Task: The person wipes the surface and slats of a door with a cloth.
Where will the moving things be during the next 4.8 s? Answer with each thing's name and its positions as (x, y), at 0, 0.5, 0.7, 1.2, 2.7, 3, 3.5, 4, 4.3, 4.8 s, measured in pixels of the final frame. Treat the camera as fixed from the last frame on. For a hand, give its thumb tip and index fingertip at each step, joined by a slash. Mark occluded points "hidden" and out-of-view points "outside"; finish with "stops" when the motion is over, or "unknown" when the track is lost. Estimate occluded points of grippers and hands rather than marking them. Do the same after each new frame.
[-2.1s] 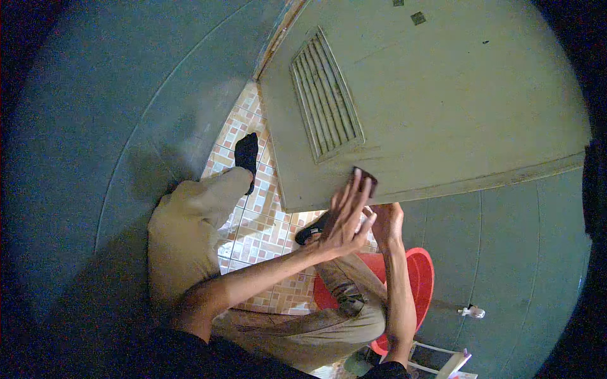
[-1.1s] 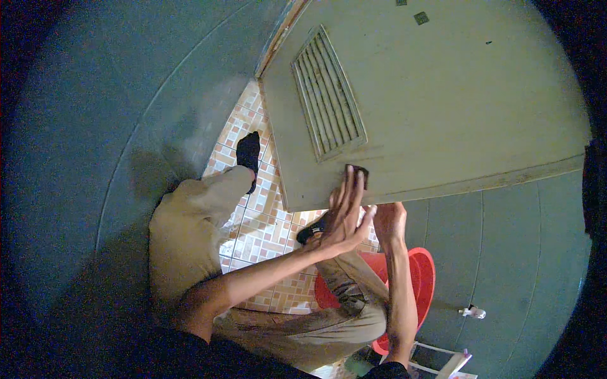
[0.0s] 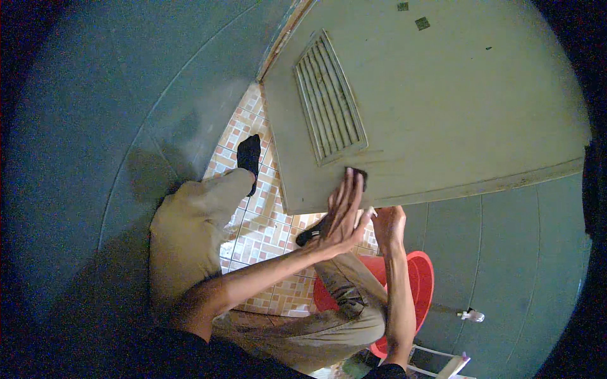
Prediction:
dark brown scrubbing pad: (357, 179) (356, 181) (337, 179) (362, 182) (349, 177) (355, 178) (369, 184) (360, 179) (357, 180) (370, 182)
left hand: (368, 211)/(357, 176) (366, 210)/(353, 177) (353, 199)/(335, 173) (370, 219)/(362, 181) (365, 206)/(349, 173) (366, 207)/(351, 174) (378, 222)/(368, 182) (373, 212)/(359, 175) (368, 207)/(352, 176) (379, 215)/(366, 178)

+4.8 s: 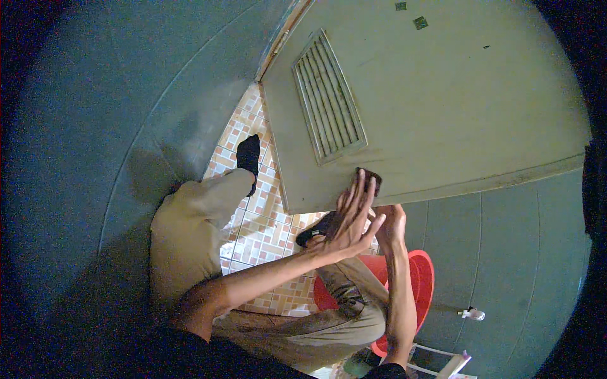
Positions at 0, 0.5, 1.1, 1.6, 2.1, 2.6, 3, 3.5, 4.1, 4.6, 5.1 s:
dark brown scrubbing pad: (369, 181) (346, 175) (353, 170) (351, 174) (348, 169) (344, 165) (353, 168) (347, 168) (339, 168) (360, 169) (351, 170)
left hand: (378, 214)/(365, 177) (364, 202)/(345, 170) (369, 197)/(351, 165) (365, 200)/(350, 169) unknown
right hand: (393, 195)/(378, 186) (393, 196)/(379, 186) (393, 194)/(380, 183) (402, 191)/(388, 178) (394, 191)/(379, 179) (393, 189)/(380, 177) (393, 190)/(378, 180) stops

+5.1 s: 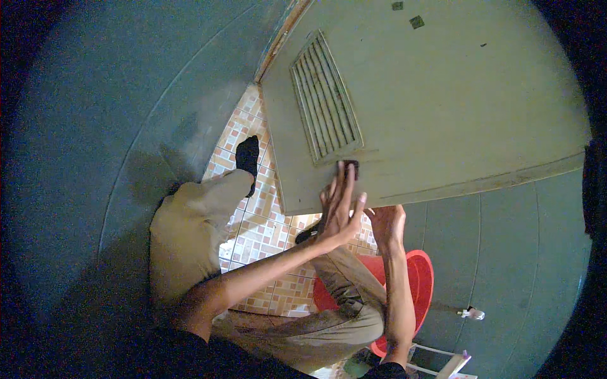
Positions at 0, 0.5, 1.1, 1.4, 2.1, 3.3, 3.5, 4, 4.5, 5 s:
dark brown scrubbing pad: (349, 171) (341, 173) (337, 176) (342, 180) (339, 178) (326, 179) (354, 181) (363, 184) (361, 180) (331, 178)
left hand: (363, 196)/(346, 165) (356, 197)/(340, 169) (355, 201)/(341, 171) (358, 205)/(339, 176) (358, 204)/(338, 173) (342, 193)/(323, 175) (366, 210)/(348, 175) (372, 219)/(362, 180) (371, 216)/(360, 179) (349, 198)/(330, 174)

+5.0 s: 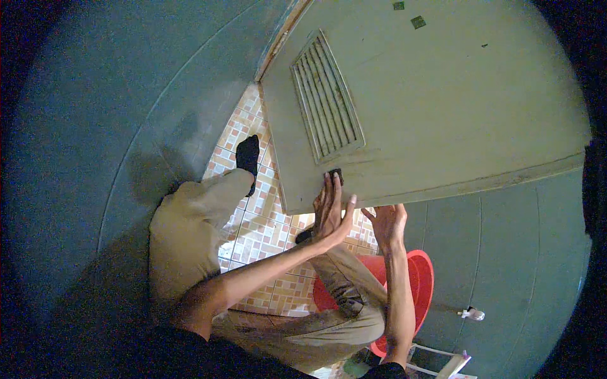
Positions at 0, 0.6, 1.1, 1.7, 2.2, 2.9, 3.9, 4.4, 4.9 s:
dark brown scrubbing pad: (335, 178) (350, 181) (346, 178) (358, 175) (364, 171) (334, 168) (320, 178) (362, 178) (358, 179)
left hand: (353, 198)/(333, 174) (365, 208)/(346, 176) (359, 205)/(344, 174) (366, 202)/(356, 171) (374, 203)/(361, 166) (355, 188)/(336, 163) (341, 187)/(320, 173) (371, 210)/(360, 173) (370, 210)/(357, 176)

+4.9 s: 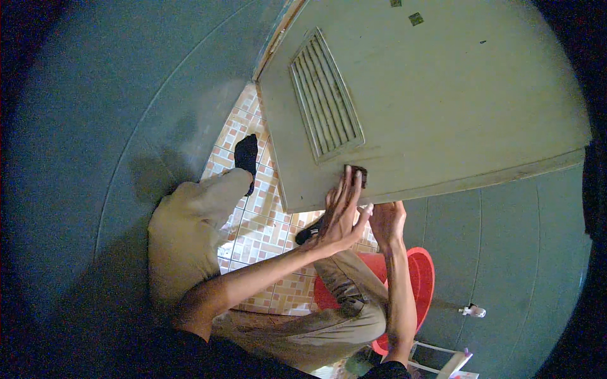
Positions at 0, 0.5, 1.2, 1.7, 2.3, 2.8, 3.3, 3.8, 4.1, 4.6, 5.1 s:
dark brown scrubbing pad: (357, 176) (344, 178) (363, 183) (358, 177) (346, 177) (327, 177) (357, 178) (338, 175) (357, 177) (347, 176) (350, 178)
left hand: (370, 208)/(355, 173) (358, 203)/(340, 173) (371, 216)/(358, 180) (371, 211)/(354, 174) (365, 203)/(346, 172) (355, 195)/(333, 173) (369, 210)/(354, 175) (365, 204)/(345, 173) (374, 211)/(356, 175) (361, 202)/(344, 172) (363, 206)/(348, 173)

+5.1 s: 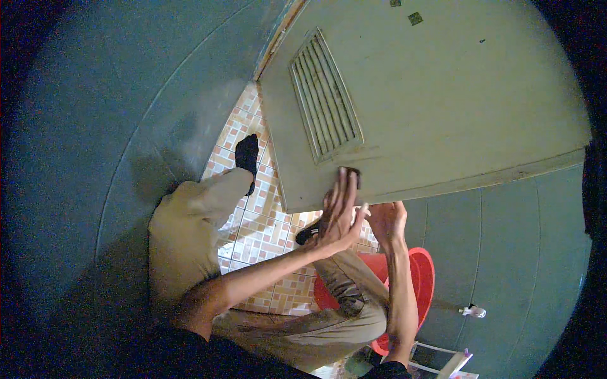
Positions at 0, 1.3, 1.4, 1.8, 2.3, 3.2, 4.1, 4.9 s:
dark brown scrubbing pad: (351, 178) (356, 179) (359, 176) (359, 177) (353, 176) (340, 174) (339, 174) (334, 173)
left hand: (363, 206)/(349, 174) (363, 202)/(344, 171) (370, 207)/(354, 173) (368, 207)/(353, 173) (365, 205)/(351, 171) (361, 199)/(342, 170) (360, 202)/(344, 171) (355, 194)/(337, 168)

